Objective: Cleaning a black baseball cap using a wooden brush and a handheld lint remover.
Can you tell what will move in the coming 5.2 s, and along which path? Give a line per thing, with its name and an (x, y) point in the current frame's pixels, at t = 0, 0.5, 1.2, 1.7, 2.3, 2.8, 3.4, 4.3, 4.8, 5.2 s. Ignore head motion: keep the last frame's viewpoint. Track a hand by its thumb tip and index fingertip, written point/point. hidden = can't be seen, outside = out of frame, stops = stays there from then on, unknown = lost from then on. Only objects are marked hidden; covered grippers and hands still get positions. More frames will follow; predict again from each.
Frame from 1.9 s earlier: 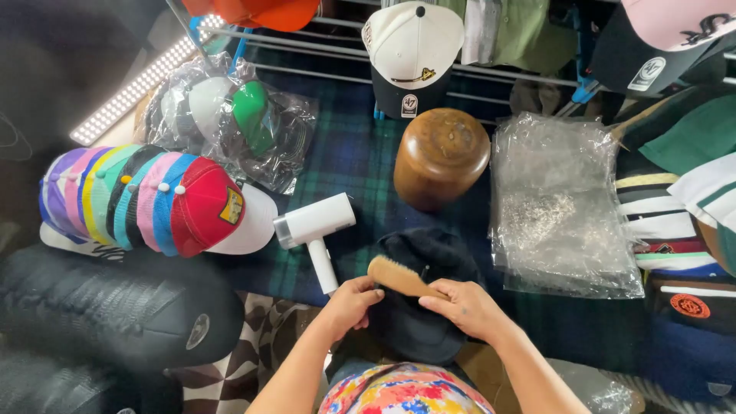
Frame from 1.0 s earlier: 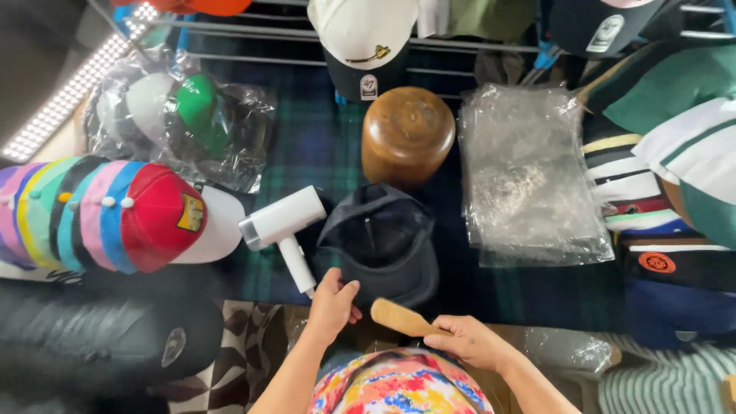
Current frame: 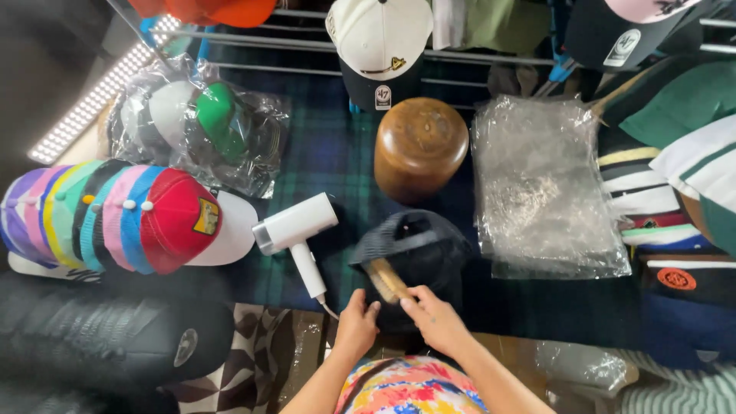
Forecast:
black mesh baseball cap: (412, 262) (414, 269) (406, 262) (392, 263) (386, 266) (393, 264) (398, 261) (402, 260) (407, 258) (412, 250)
wooden brush: (389, 282) (421, 277) (438, 261) (417, 272) (417, 291) (406, 268) (428, 267) (390, 296) (435, 262) (424, 260)
left hand: (377, 303)/(370, 306) (384, 307)/(376, 306) (362, 262)/(357, 251) (365, 306)/(361, 317) (352, 287)/(341, 297) (354, 290)/(341, 300) (362, 274)/(353, 277) (366, 272)/(362, 278) (374, 259)/(368, 259) (383, 240)/(375, 236)
right hand: (404, 301)/(403, 296) (430, 292)/(431, 279) (454, 277)/(452, 266) (431, 293)/(443, 300) (441, 324)/(439, 314) (419, 295)/(425, 298) (440, 297)/(449, 298) (404, 319)/(409, 324) (442, 286)/(450, 294) (436, 297)/(448, 294)

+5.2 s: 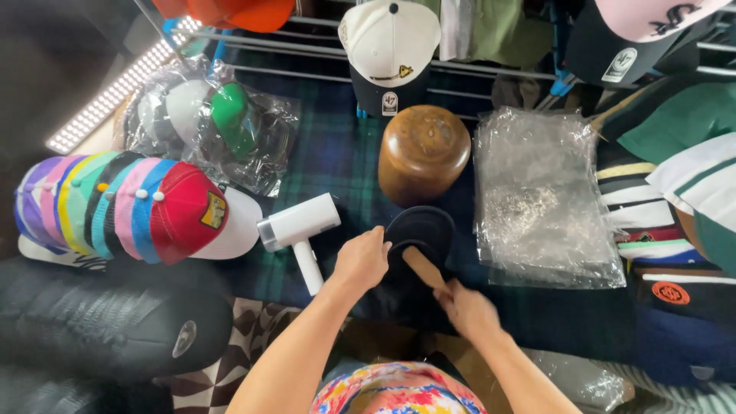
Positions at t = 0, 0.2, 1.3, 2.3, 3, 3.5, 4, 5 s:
black mesh baseball cap: (414, 255) (402, 262) (409, 277) (407, 280) (432, 170) (426, 164) (418, 225) (411, 257)
wooden brush: (424, 269) (405, 331) (474, 255) (473, 265) (472, 270) stops
rounded wooden hat form: (423, 154) (423, 154) (423, 154) (423, 154) (423, 154) (429, 139) (421, 194) (410, 224)
left hand: (386, 245)/(378, 240) (370, 241)/(361, 245) (355, 323)/(374, 300) (360, 308)/(360, 274) (388, 149)/(389, 129) (388, 124)/(389, 125) (368, 187)/(375, 179) (368, 291)/(370, 291)
right hand: (436, 304)/(447, 302) (426, 350)/(442, 356) (447, 293)/(467, 298) (480, 272)/(468, 273) (481, 145)/(480, 137) (475, 106)/(459, 125) (473, 194)/(463, 198) (445, 296)/(451, 287)

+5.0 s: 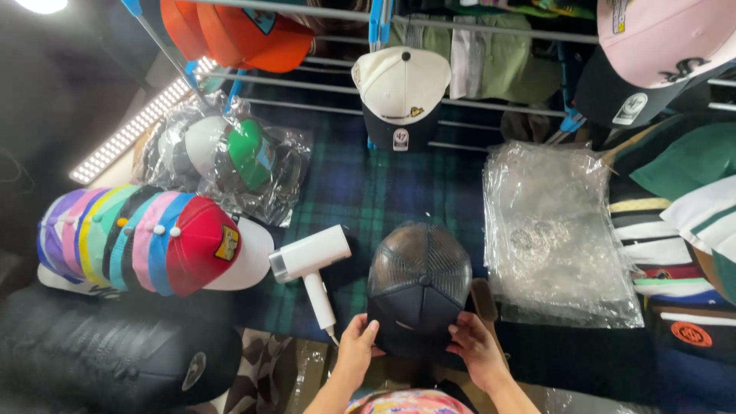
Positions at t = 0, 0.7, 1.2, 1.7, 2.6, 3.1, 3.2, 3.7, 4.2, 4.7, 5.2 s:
black mesh baseball cap: (419, 290) (420, 288) (420, 288) (415, 283) (417, 273) (415, 282) (418, 277) (416, 282) stops
wooden brush: (484, 301) (497, 320) (427, 317) (459, 242) (419, 279) (405, 247) (419, 214) (426, 242) (460, 233) (477, 281) (468, 291)
left hand: (375, 323)/(377, 322) (365, 339)/(360, 323) (370, 359)/(366, 333) (431, 349)/(439, 330) (433, 327)/(453, 308) (431, 332)/(452, 310) (432, 331)/(454, 308) (430, 332)/(452, 309) (430, 332)/(453, 308) (429, 337)/(449, 310) (431, 334)/(446, 308)
right hand: (452, 328)/(458, 319) (509, 354)/(517, 332) (455, 359)/(459, 324) (485, 288)/(491, 257) (454, 291)/(442, 269) (432, 253)/(425, 238) (442, 217)/(442, 211) (455, 256)/(452, 239) (477, 245)/(476, 243) (487, 310)/(482, 301) (477, 331)/(481, 309)

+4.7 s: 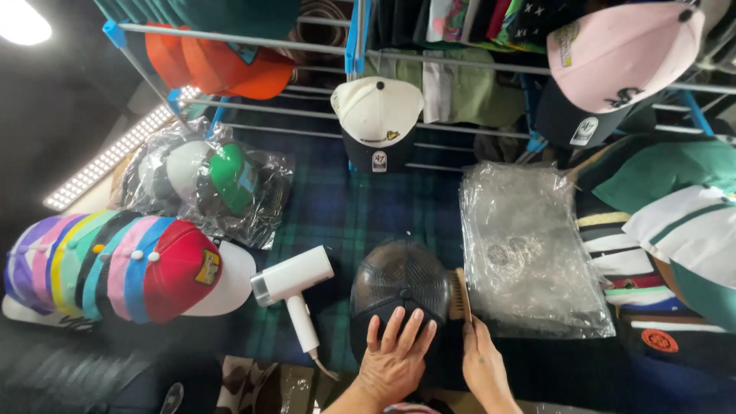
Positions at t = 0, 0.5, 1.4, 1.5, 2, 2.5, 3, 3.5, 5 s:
wooden brush: (460, 297) (452, 306) (462, 294) (456, 305) (449, 259) (468, 313) (464, 257) (410, 288) (352, 293)
left hand: (415, 354)/(434, 325) (417, 351)/(431, 324) (417, 353)/(431, 323) (416, 350)/(431, 322) (414, 351)/(430, 324) (419, 355)/(433, 327) (436, 348)/(431, 321) (392, 295)/(391, 286) (351, 321)/(338, 296)
right hand: (470, 324)/(466, 316) (462, 345)/(465, 324) (466, 329)/(469, 312) (462, 330)/(458, 322) (467, 272)/(463, 268) (477, 347)/(483, 328) (477, 293)/(474, 284) (409, 324)/(405, 307) (411, 320)/(411, 304)

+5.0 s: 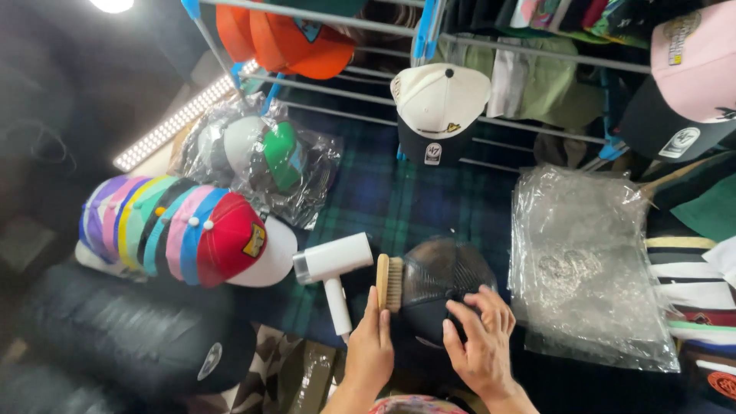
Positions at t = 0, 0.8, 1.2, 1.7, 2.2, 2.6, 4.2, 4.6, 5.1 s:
wooden brush: (388, 285) (399, 321) (373, 324) (438, 294) (386, 294) (395, 280) (387, 248) (381, 305) (411, 285)
left hand: (385, 313)/(373, 287) (390, 363)/(390, 332) (367, 356)/(367, 325) (418, 328)/(430, 301) (378, 324)/(373, 299) (388, 322)/(383, 292) (367, 282)/(373, 268) (369, 335)/(370, 317) (435, 322)/(426, 328)
right hand: (448, 323)/(450, 306) (459, 313)/(462, 286) (461, 316)/(463, 288) (461, 319)/(466, 290) (459, 317)/(463, 289) (457, 318)/(463, 290) (458, 317)/(464, 289) (458, 317)/(463, 290) (431, 352)/(436, 306)

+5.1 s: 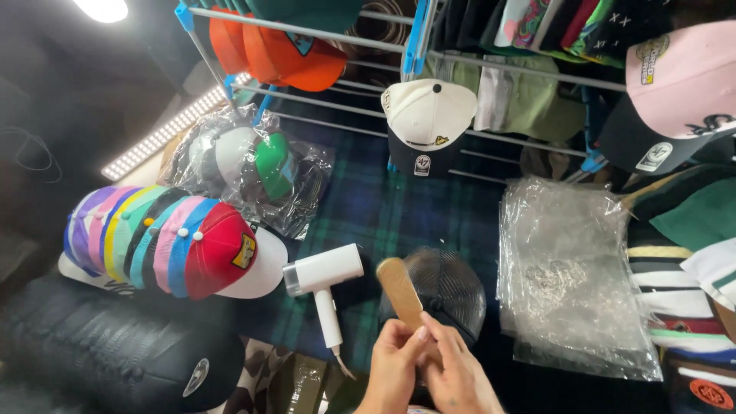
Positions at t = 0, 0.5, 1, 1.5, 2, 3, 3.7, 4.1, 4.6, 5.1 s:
black mesh baseball cap: (435, 306) (431, 306) (425, 317) (426, 317) (424, 315) (427, 319) (433, 310) stops
wooden brush: (401, 294) (473, 261) (500, 312) (499, 338) (437, 276) (500, 291) (399, 376) (386, 385) (510, 379) (483, 391)
left hand: (425, 330)/(416, 337) (418, 343)/(406, 315) (386, 338)/(386, 337) (386, 339)/(383, 340) (385, 341)/(376, 339) (384, 345)/(380, 345) (364, 337)/(379, 355) (349, 338)/(381, 359) (374, 339)/(382, 349) (377, 340)/(384, 351)
right hand: (421, 361)/(426, 315) (492, 273)/(488, 267) (511, 346)/(512, 353) (502, 369)/(501, 370) (471, 305)/(470, 282) (514, 315)/(513, 337) (428, 403)/(432, 395) (406, 403)/(422, 398) outside outside/(512, 409)

